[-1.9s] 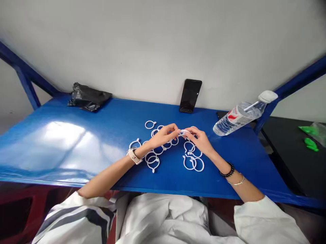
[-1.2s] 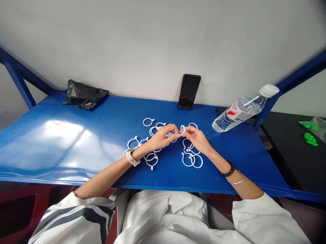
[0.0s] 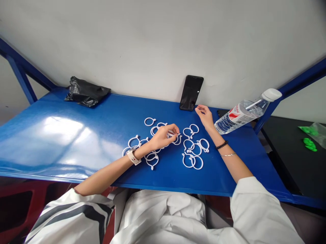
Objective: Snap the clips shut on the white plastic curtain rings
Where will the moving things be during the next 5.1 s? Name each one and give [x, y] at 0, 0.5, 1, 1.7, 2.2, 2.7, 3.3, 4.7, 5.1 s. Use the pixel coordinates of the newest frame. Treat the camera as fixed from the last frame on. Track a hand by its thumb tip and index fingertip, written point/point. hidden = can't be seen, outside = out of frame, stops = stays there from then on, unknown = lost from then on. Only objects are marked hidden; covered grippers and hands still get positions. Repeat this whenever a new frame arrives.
white plastic curtain ring: [194, 128] [194, 128] [194, 128] [194, 128] [186, 133] [179, 132] [178, 134] [172, 135] [174, 137]
left hand: [178, 135]/[179, 134] [177, 132]/[177, 133] [179, 134]/[180, 132] [185, 133]/[187, 134] [183, 139]/[182, 140] [178, 138]/[179, 134] [178, 137]/[177, 133] [176, 135]/[176, 135] [179, 136]/[178, 137]
right hand: [195, 108]/[197, 106] [192, 101]/[192, 101] [194, 100]/[199, 95] [195, 98]/[200, 94] [191, 100]/[191, 97] [192, 110]/[193, 104] [186, 131]/[183, 130] [199, 99]/[195, 99] [186, 130]/[184, 127]

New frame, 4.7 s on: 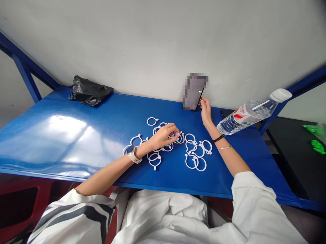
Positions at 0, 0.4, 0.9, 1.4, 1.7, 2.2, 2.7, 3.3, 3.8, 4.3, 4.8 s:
white plastic curtain ring: [176, 136] [178, 137] [180, 141] [182, 146] [182, 144] [182, 141] [183, 142] [182, 142] [182, 142] [167, 127] [166, 127]
white plastic curtain ring: hidden hidden hidden hidden hidden [191, 139] [191, 139] [191, 139] [191, 139] [188, 137] [185, 136]
left hand: [180, 135]/[179, 135] [182, 137]/[181, 138] [186, 141]/[183, 144] [187, 148]/[182, 146] [188, 148]/[184, 143] [187, 147]/[182, 141] [188, 151]/[183, 141] [187, 150]/[186, 137] [187, 150]/[185, 138] [170, 128]/[168, 123] [179, 133]/[177, 132]
right hand: [202, 99]/[199, 99] [190, 131]/[187, 128] [184, 144]/[184, 145] [183, 146]/[184, 148] [184, 146]/[184, 146] [189, 142]/[187, 144] [189, 144]/[187, 147] [189, 144]/[187, 145] [188, 144]/[186, 147] [182, 147]/[180, 145] [187, 143]/[186, 143]

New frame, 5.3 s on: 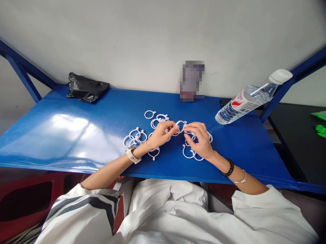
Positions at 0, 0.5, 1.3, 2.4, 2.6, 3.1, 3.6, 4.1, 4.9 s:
white plastic curtain ring: [180, 127] [179, 128] [179, 133] [169, 122] [169, 121] [169, 117] stops
white plastic curtain ring: hidden hidden [188, 129] [188, 129] [188, 130] [183, 129] [183, 131] [177, 123] [176, 126]
left hand: [180, 126]/[177, 133] [179, 123]/[175, 132] [185, 142]/[183, 129] [173, 123]/[170, 116] [178, 129]/[179, 120] [182, 136]/[178, 134] [182, 138]/[178, 135] [178, 129]/[174, 127] [183, 138]/[180, 132]
right hand: [187, 135]/[183, 131] [185, 132]/[183, 126] [186, 133]/[185, 134] [190, 127]/[188, 126] [190, 126]/[184, 125] [187, 131]/[184, 123] [190, 129]/[189, 131] [187, 131]/[184, 128] [188, 129]/[188, 130]

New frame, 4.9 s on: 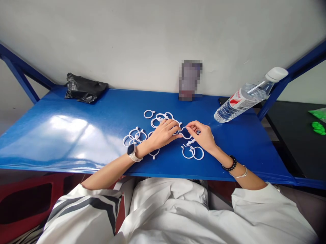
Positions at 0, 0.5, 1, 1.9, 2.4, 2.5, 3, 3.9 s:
white plastic curtain ring: [187, 133] [180, 125] [172, 118] [176, 116] stops
white plastic curtain ring: [190, 142] [186, 141] [174, 144] [176, 140] [188, 129] [188, 130] [184, 127] [174, 122]
left hand: [183, 137]/[180, 131] [176, 127]/[173, 130] [170, 118]/[167, 120] [177, 126]/[177, 126] [183, 129]/[183, 142] [184, 132]/[183, 144] [178, 128]/[176, 136] [172, 122]/[166, 124]
right hand: [187, 128]/[187, 128] [188, 127]/[185, 125] [178, 142]/[179, 139] [181, 141]/[182, 143] [196, 127]/[194, 132] [195, 127]/[194, 133] [187, 130]/[186, 132] [183, 142]/[185, 143]

